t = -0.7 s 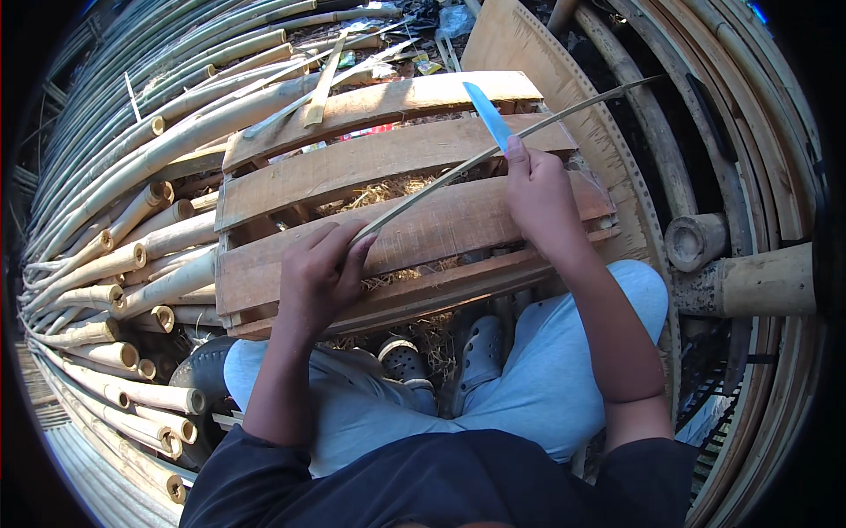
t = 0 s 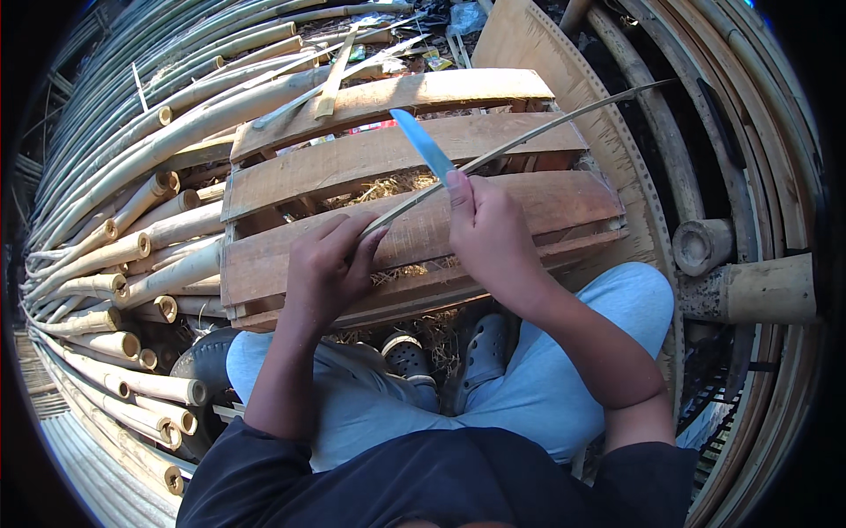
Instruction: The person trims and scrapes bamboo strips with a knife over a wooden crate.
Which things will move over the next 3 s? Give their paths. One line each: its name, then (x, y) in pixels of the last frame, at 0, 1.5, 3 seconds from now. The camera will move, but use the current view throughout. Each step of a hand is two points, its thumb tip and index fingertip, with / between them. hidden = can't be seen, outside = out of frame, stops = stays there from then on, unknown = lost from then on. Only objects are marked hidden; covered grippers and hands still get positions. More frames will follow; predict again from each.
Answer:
knife with shiny blue blade: (431, 152) (484, 132) (504, 111)
left hand: (380, 230)/(377, 217) (380, 238)/(381, 248) (373, 240)/(379, 225)
right hand: (448, 175)/(456, 214) (495, 151)/(498, 197) (497, 139)/(490, 184)

